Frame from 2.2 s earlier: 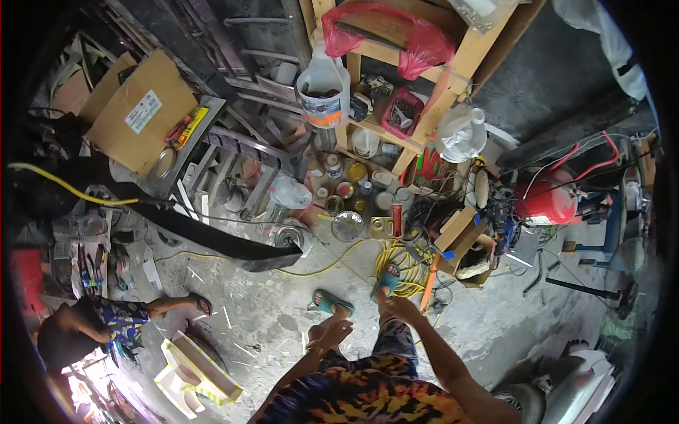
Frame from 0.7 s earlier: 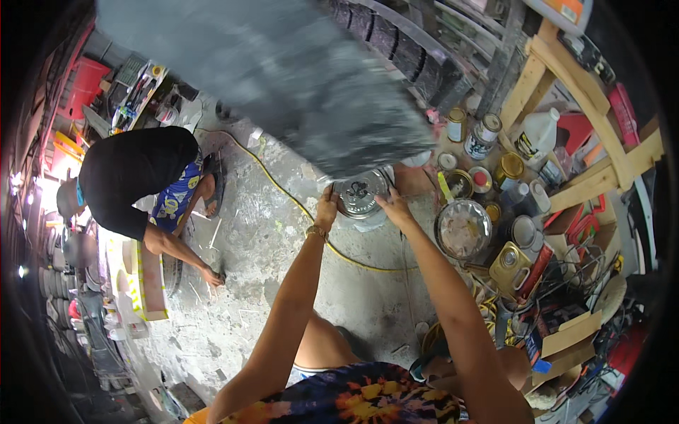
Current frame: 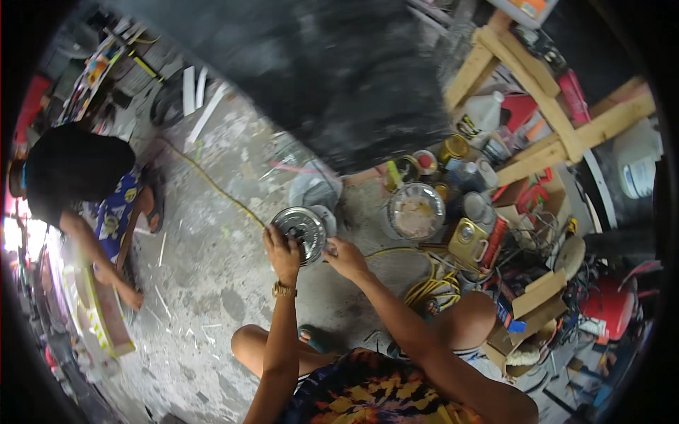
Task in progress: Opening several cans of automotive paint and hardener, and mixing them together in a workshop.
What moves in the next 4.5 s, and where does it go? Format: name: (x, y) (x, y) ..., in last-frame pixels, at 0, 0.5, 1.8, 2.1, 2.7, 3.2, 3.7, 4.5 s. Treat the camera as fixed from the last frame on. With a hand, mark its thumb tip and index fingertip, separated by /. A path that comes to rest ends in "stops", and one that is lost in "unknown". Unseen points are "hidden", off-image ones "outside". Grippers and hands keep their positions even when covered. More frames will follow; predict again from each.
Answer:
red plastic bag with flat contents: hidden hidden hidden hidden (642, 149) (628, 298) (606, 310) (588, 328)
left hand: (291, 237)/(271, 225) (274, 236)/(266, 234) unknown

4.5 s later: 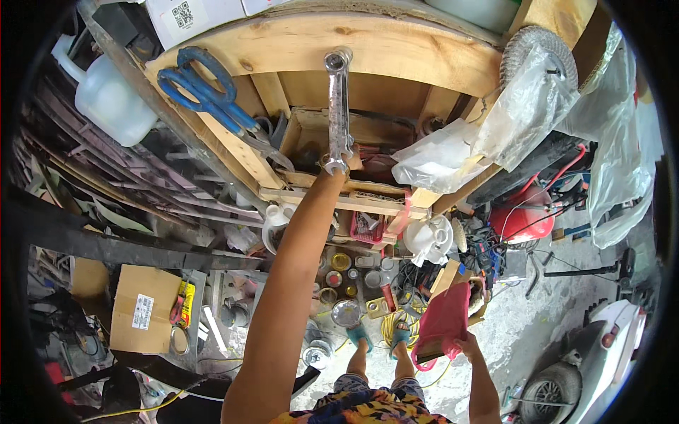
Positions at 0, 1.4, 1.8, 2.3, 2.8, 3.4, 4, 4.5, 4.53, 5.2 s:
red-handled metal tool: hidden hidden hidden (353, 137) (357, 106) hidden hidden hidden hidden hidden
left hand: (360, 164)/(349, 147) (386, 173)/(385, 160) (390, 172)/(386, 155) (322, 103)/(330, 98) (356, 108)/(353, 95) (378, 184)/(378, 175) (363, 169)/(360, 162) (348, 179)/(344, 176) (345, 173)/(342, 169) (319, 160)/(316, 157)
right hand: (454, 341)/(455, 333) (468, 329)/(468, 321) (460, 337)/(461, 330) (457, 333)/(459, 327) (457, 332)/(457, 325) (461, 342)/(462, 335) (457, 338)/(457, 331) stops

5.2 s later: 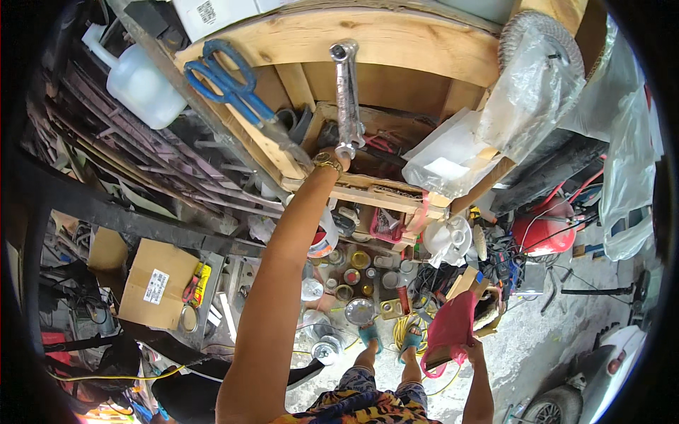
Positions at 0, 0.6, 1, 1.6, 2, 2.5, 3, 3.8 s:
red plastic bag with flat contents: (450, 332) (456, 329) (473, 301) (468, 271) stops
screwdriver with black and yellow handle: hidden (350, 155) (351, 162) (334, 167) (409, 331) (387, 363) (355, 348) (349, 353)
left hand: (344, 156)/(341, 153) (344, 156)/(346, 137) (358, 168)/(348, 148) (352, 176)/(327, 168) (418, 333)/(402, 328) (383, 400)/(382, 397) (333, 362)/(321, 357) (320, 347)/(311, 345)
right hand: (461, 347)/(463, 341) (467, 341)/(468, 336) (486, 306)/(488, 301) (498, 297)/(498, 293) (446, 338)/(439, 334) (385, 371)/(384, 364) (358, 351)/(353, 347) (356, 356)/(348, 353)

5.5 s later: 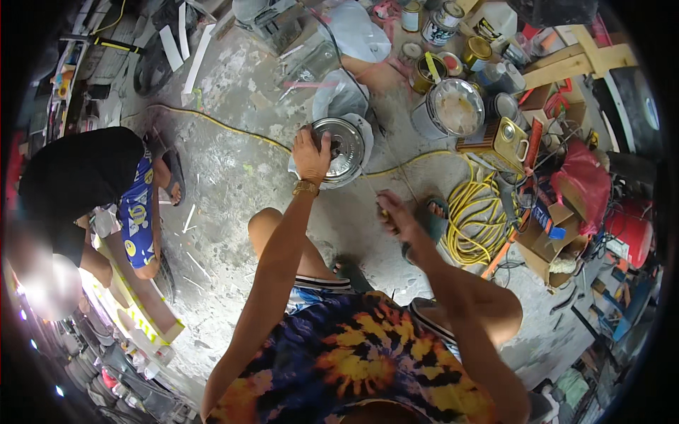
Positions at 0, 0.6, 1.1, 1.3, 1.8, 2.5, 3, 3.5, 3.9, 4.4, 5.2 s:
screwdriver with black and yellow handle: (379, 206) (388, 180) (388, 174) (389, 175) (396, 164) (394, 171) (385, 188) (393, 171) (393, 167) (390, 164) (378, 170)
left hand: (328, 133)/(312, 126) (329, 134)/(314, 127) (329, 135)/(314, 126) (328, 135)/(314, 125) (344, 132)/(335, 115) (335, 127)/(324, 117) (340, 127)/(330, 115) (327, 129)/(317, 124) (330, 126)/(318, 121) (332, 126)/(321, 121) (354, 174)/(358, 161)
right hand: (382, 200)/(379, 199) (395, 192)/(393, 179) (393, 187)/(392, 173) (390, 184)/(390, 172) (401, 175)/(400, 166) (398, 179)/(405, 180) (386, 183)/(384, 200) (389, 173)/(397, 180) (389, 169)/(399, 174) (384, 166)/(396, 175) (366, 161)/(367, 165)

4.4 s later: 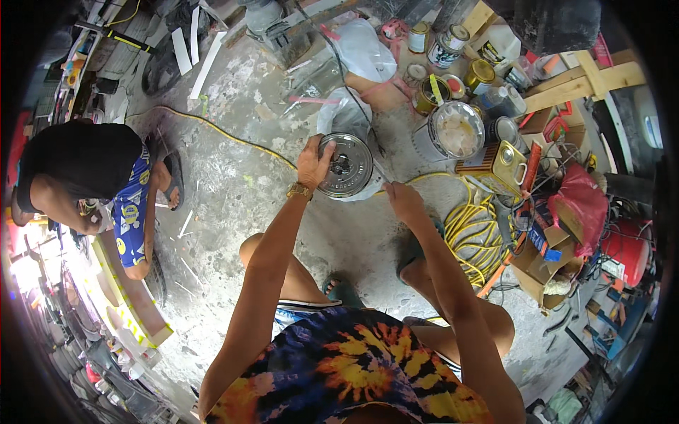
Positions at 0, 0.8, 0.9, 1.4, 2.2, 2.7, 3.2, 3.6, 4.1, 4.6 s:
round metal paint can lid: (344, 165) (339, 163) (339, 162) (337, 161) (267, 143) (298, 201) stops
screwdriver with black and yellow handle: (389, 183) (377, 189) (376, 186) (371, 186) (380, 192) (412, 210) stops
small open gold tin can: (431, 94) (431, 94) (431, 94) (431, 94) (431, 94) (431, 94) (431, 94) (429, 96) (442, 71) (320, 243)
left hand: (334, 143)/(324, 137) (354, 192)/(357, 179) (353, 193)/(358, 181) (347, 193)/(350, 184) (236, 162)/(239, 156) (279, 217)/(281, 213) (245, 254)/(245, 251) (235, 270)/(232, 265) (241, 172)/(240, 164) (258, 243)/(259, 235)
right hand: (383, 185)/(394, 195) (366, 180)/(367, 183) (366, 181)/(366, 184) (363, 181)/(362, 185) (371, 183)/(370, 187) (411, 210)/(413, 198) (452, 83)/(453, 69) (431, 94)/(427, 65) (483, 80)/(459, 26) (335, 250)/(305, 243)

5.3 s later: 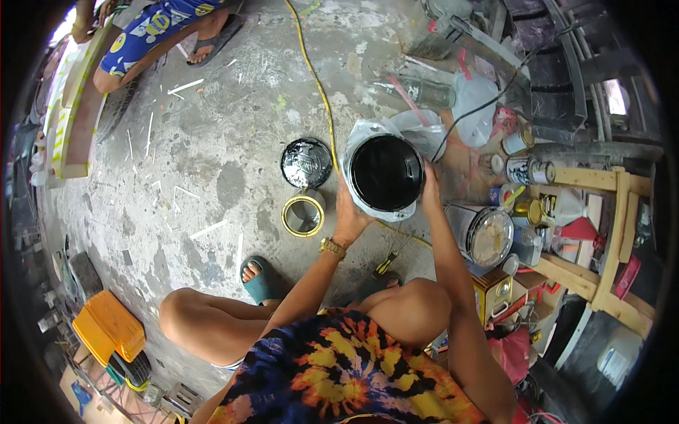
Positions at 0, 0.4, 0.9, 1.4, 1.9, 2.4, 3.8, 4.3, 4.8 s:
large metal paint can: (385, 174) (383, 175) (377, 218) (356, 227) (346, 225) (345, 225) (346, 223) (363, 220) (396, 191)
left hand: (382, 211)/(349, 170) (389, 216)/(349, 169) (387, 263)/(353, 213) (373, 270)/(344, 223) (366, 271)/(346, 224) (367, 270)/(347, 223) (366, 268)/(321, 219) (372, 262)/(324, 212) (386, 229)/(354, 174)
right hand: (429, 160)/(420, 152) (423, 147)/(404, 146) (419, 178)/(396, 174) (392, 187)/(375, 182) (373, 182)/(363, 176) (369, 181)/(359, 174) (383, 173)/(368, 169) (415, 180)/(394, 170) (444, 172)/(426, 161)

